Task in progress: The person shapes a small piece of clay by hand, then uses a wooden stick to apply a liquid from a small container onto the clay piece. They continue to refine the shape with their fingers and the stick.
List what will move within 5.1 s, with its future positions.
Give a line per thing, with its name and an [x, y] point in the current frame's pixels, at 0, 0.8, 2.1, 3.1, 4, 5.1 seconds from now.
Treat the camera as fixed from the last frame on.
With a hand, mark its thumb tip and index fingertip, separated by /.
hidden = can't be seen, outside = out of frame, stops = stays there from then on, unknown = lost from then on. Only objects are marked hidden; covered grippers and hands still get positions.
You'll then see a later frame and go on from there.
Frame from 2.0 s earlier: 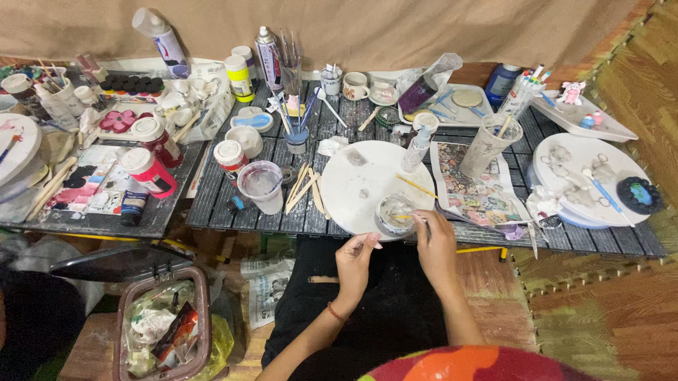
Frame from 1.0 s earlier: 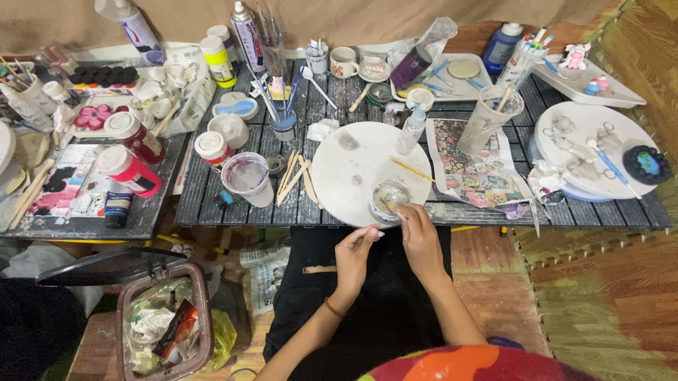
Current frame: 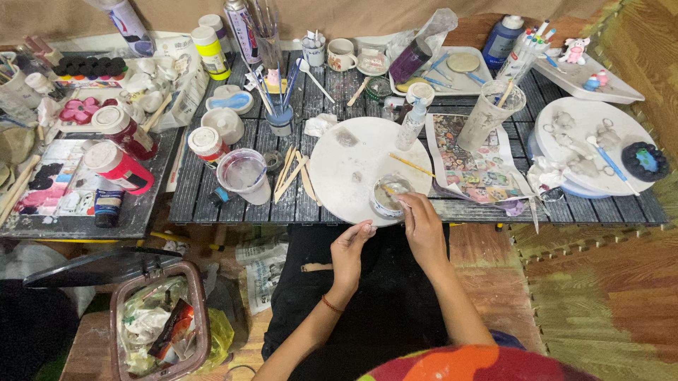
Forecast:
small clear spray bottle: [411, 125] [411, 125] [418, 120] [425, 250] [407, 249] [424, 115]
small piece of clay: [373, 226] [367, 225] [367, 205] [382, 235] [392, 231] [381, 226]
left hand: [367, 228]/[371, 221] [363, 225]/[366, 216] [360, 200]/[368, 191] [375, 227]/[381, 235] [379, 230]/[393, 226] [374, 227]/[381, 218]
right hand: [402, 205]/[400, 195] [410, 211]/[408, 202] [408, 126]/[431, 99] [423, 251]/[431, 205] [388, 264]/[402, 232] [409, 129]/[442, 92]

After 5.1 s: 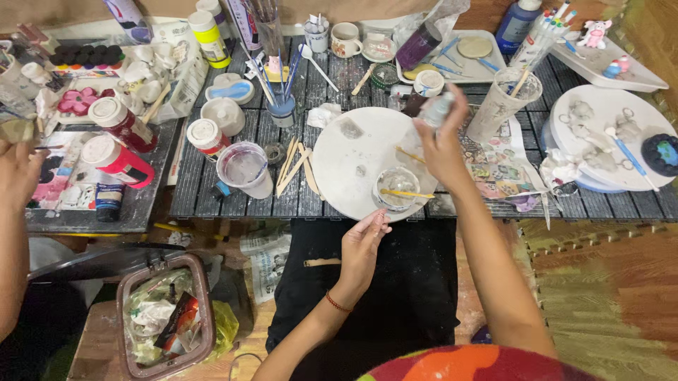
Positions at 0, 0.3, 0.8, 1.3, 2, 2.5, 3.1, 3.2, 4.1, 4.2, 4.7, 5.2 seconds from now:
yellow sculpting stick: [407, 194] [407, 194] [408, 195] [407, 180] [388, 183] [373, 178] [370, 202] [370, 202] [368, 201] [369, 201] [382, 196] [392, 192]
small clear spray bottle: [433, 113] [410, 120] [404, 134] stops
small clear container of clay slip: [396, 188] [396, 188] [396, 188] [396, 188] [381, 195] [371, 196] [364, 193] [364, 194] [366, 194] [367, 194] [368, 193] [374, 193]
small piece of clay: [385, 220] [378, 221] [381, 222] [372, 211] hidden hidden hidden hidden hidden hidden hidden hidden
left hand: [378, 221]/[384, 211] [370, 218]/[379, 213] [376, 221]/[383, 215] [368, 213]/[371, 201] [400, 211]/[359, 170] [390, 207]/[348, 169] [378, 209]/[342, 169] [380, 210]/[342, 169] [382, 211]/[345, 169] [383, 210]/[345, 170] [385, 212]/[346, 170] [373, 210]/[368, 193]
right hand: [415, 119]/[451, 80] [405, 124]/[435, 87] [418, 196]/[425, 194] [420, 187]/[417, 180] [401, 193]/[395, 184] [387, 182]/[382, 175] [380, 208]/[375, 200] [387, 202]/[378, 192] [382, 195]/[378, 198] [385, 192]/[380, 198] [405, 182]/[394, 189] [422, 179]/[407, 185]

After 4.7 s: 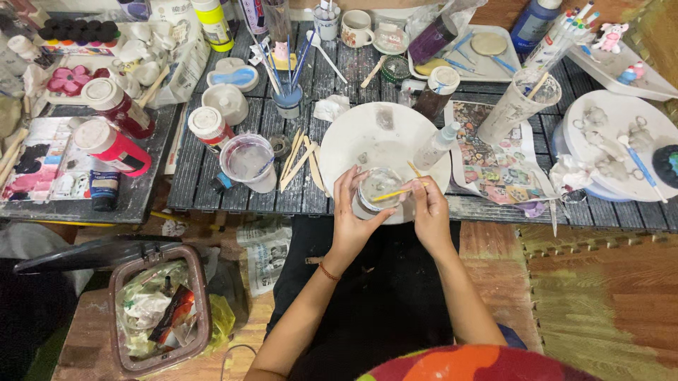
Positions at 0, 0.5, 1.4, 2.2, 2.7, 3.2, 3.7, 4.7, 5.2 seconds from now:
yellow sculpting stick: [393, 194] [404, 191] [412, 192] [392, 194] [390, 204] [401, 193] [409, 200] [425, 224] [425, 222]
small piece of clay: hidden hidden hidden [360, 199] [362, 199] [362, 196] [368, 204] [393, 226] [397, 225]
left hand: [394, 211]/[356, 165] [383, 208]/[378, 190] [375, 205]/[375, 199] [357, 193]/[361, 192] [361, 198]/[361, 191] [362, 200]/[360, 189] [366, 205]/[368, 197] [381, 224]/[392, 220] [387, 224]/[399, 219]
right hand: [416, 180]/[404, 186] [435, 178]/[419, 184] [439, 182]/[426, 188] [401, 202]/[398, 196] [406, 197]/[398, 201] [430, 185]/[415, 189] [439, 193]/[425, 198] [465, 217]/[446, 220] [461, 214]/[445, 219]

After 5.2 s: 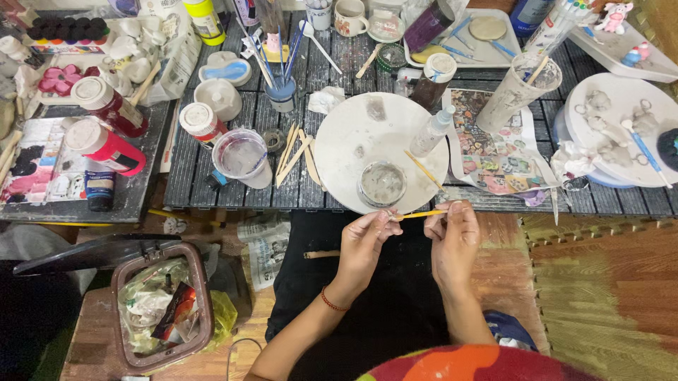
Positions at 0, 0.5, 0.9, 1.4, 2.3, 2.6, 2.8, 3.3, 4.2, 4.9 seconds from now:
yellow sculpting stick: [422, 214] [424, 212] [425, 215] [395, 186] stops
small piece of clay: [393, 217] [397, 216] [397, 221] [385, 218] [398, 248] [407, 234] [422, 227] [398, 232] [429, 235] [398, 237]
left hand: [383, 217]/[396, 211] [383, 218]/[399, 212] [392, 222]/[400, 220] [381, 217]/[390, 215] [398, 248]/[397, 254] [385, 232]/[409, 238] [370, 218]/[408, 217] [396, 236]/[394, 200] [380, 238]/[397, 205] [397, 241]/[406, 237]
right hand: [458, 205]/[442, 210] [463, 202]/[446, 208] [463, 203]/[447, 210] [415, 181]/[412, 180] [398, 258]/[403, 242] [413, 235]/[417, 227] [426, 225]/[432, 222] [406, 241]/[399, 226] [436, 234]/[437, 231] [407, 252]/[399, 227]

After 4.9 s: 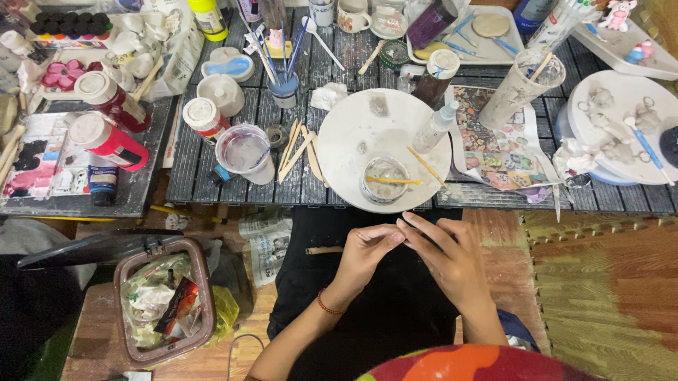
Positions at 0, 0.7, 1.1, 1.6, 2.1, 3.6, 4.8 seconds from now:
small clear spray bottle: [434, 128] [434, 128] [434, 128] [489, 146] [446, 250] [448, 132] [448, 132]
small piece of clay: [402, 233] [403, 233] [399, 227] [391, 217] [390, 216] [396, 226] [421, 243]
left hand: [400, 237]/[408, 233] [400, 238]/[403, 232] [396, 228]/[403, 226] [385, 213]/[394, 211] [382, 214]/[392, 203] [391, 226]/[398, 220] [413, 247]/[426, 247]
right hand: [410, 248]/[403, 223] [409, 243]/[412, 233] [447, 151]/[466, 128] [476, 136]/[503, 114] [433, 242]/[455, 193] [439, 195]/[468, 171] [428, 242]/[431, 235]

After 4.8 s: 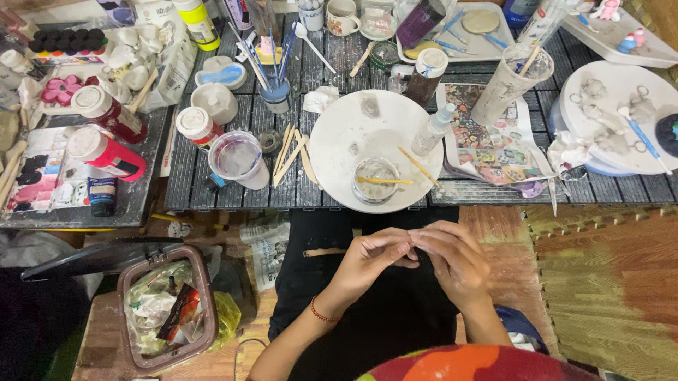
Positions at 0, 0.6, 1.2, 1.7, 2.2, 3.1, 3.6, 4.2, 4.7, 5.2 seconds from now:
left hand: [403, 247]/[417, 246] [401, 248]/[407, 246] [398, 246]/[406, 245] [399, 246]/[408, 249] [404, 253]/[408, 255] [397, 240]/[406, 240] [398, 242]/[404, 239] [398, 246]/[404, 243] [399, 247]/[407, 244] [403, 250]/[406, 252]
right hand: [418, 241]/[419, 234] [411, 257]/[411, 239] [413, 256]/[412, 240] [413, 251]/[413, 241] [409, 259]/[414, 242] [409, 248]/[410, 233] [407, 246]/[416, 230] [410, 248]/[410, 238] [408, 247]/[423, 227] [404, 256]/[416, 247]

